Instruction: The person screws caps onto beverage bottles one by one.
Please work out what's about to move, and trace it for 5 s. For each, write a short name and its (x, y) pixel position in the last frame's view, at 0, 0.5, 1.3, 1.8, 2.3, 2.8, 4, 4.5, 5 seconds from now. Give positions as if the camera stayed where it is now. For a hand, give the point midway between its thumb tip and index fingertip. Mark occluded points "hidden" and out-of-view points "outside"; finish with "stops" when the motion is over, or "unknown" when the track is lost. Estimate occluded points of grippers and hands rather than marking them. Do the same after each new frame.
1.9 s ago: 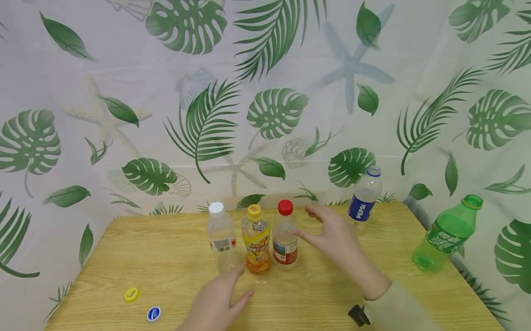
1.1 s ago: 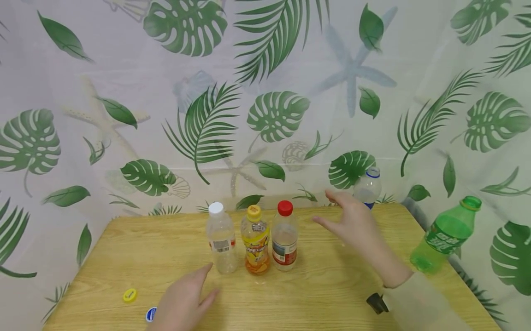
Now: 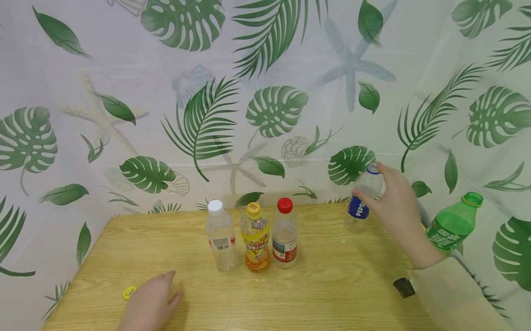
left hand: (195, 274) (183, 285) (178, 301) (177, 301) (174, 303) stops
right hand: (366, 176) (376, 176) (373, 183) (362, 188) (365, 187) (361, 191) (360, 186) (360, 189) (358, 184)

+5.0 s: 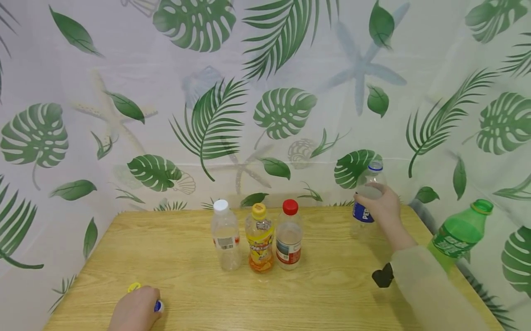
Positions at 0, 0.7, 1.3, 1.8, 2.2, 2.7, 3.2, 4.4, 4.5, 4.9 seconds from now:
clear Pepsi bottle with blue label: (366, 200) (353, 184) (343, 182) (330, 192) (322, 206) (305, 232) (296, 250) (284, 279) stops
right hand: (363, 187) (348, 171) (336, 169) (322, 181) (314, 195) (298, 219) (292, 236) (281, 260) stops

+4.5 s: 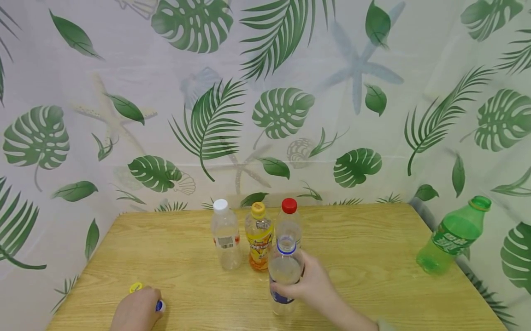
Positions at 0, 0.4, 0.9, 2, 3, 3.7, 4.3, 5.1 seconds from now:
blue and white bottle cap: (159, 306) (159, 306) (159, 306) (159, 305) (190, 268) (217, 244) (243, 237) (284, 248)
left hand: (178, 302) (179, 301) (179, 300) (179, 300) (205, 266) (228, 241) (249, 231) (284, 238)

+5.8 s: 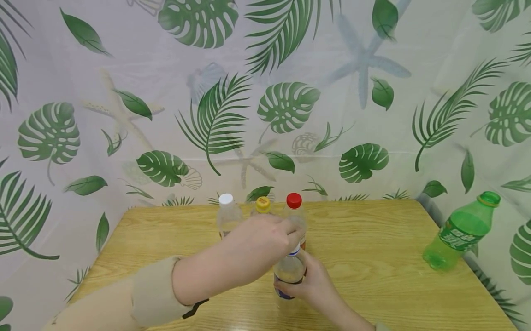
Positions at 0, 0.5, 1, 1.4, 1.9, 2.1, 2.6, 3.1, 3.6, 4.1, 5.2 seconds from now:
left hand: (292, 233) (295, 235) (301, 239) (304, 241) (303, 242) (305, 240) (303, 239) (310, 237) (303, 241) (308, 238) (303, 243)

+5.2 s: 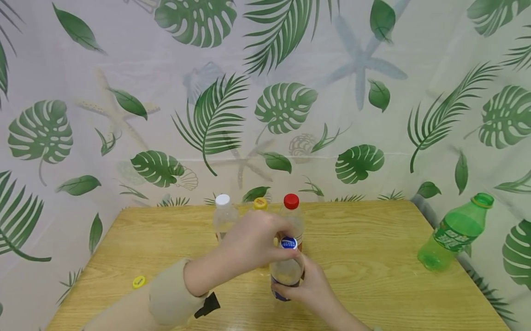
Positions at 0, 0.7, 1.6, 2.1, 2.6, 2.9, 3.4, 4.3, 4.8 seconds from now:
clear Pepsi bottle with blue label: (285, 279) (285, 279) (285, 278) (287, 278) (288, 279) (291, 279) (302, 270) (323, 246) (323, 240)
blue and white bottle cap: (288, 244) (288, 244) (287, 244) (289, 244) (292, 244) (297, 245) (312, 239) (335, 215) (332, 208)
left hand: (300, 244) (299, 244) (287, 270) (290, 273) (292, 274) (294, 273) (304, 264) (316, 244) (318, 243)
right hand: (284, 258) (283, 260) (285, 270) (290, 270) (291, 270) (293, 271) (304, 265) (325, 245) (325, 237)

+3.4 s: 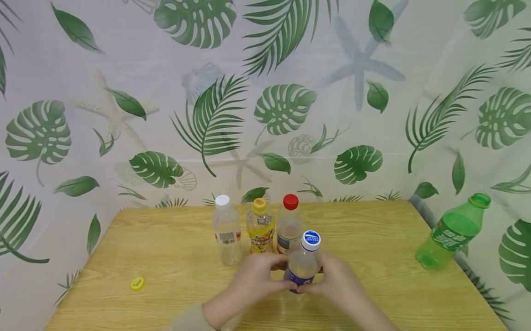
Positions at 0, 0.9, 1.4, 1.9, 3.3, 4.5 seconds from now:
clear Pepsi bottle with blue label: (301, 270) (323, 247) (322, 240) (323, 234) (317, 228) (317, 229)
blue and white bottle cap: (311, 239) (334, 215) (331, 208) (329, 200) (324, 195) (324, 196)
left hand: (303, 264) (315, 244) (317, 243) (321, 241) (319, 243) (317, 255)
right hand: (303, 265) (325, 245) (324, 237) (325, 232) (322, 226) (321, 227)

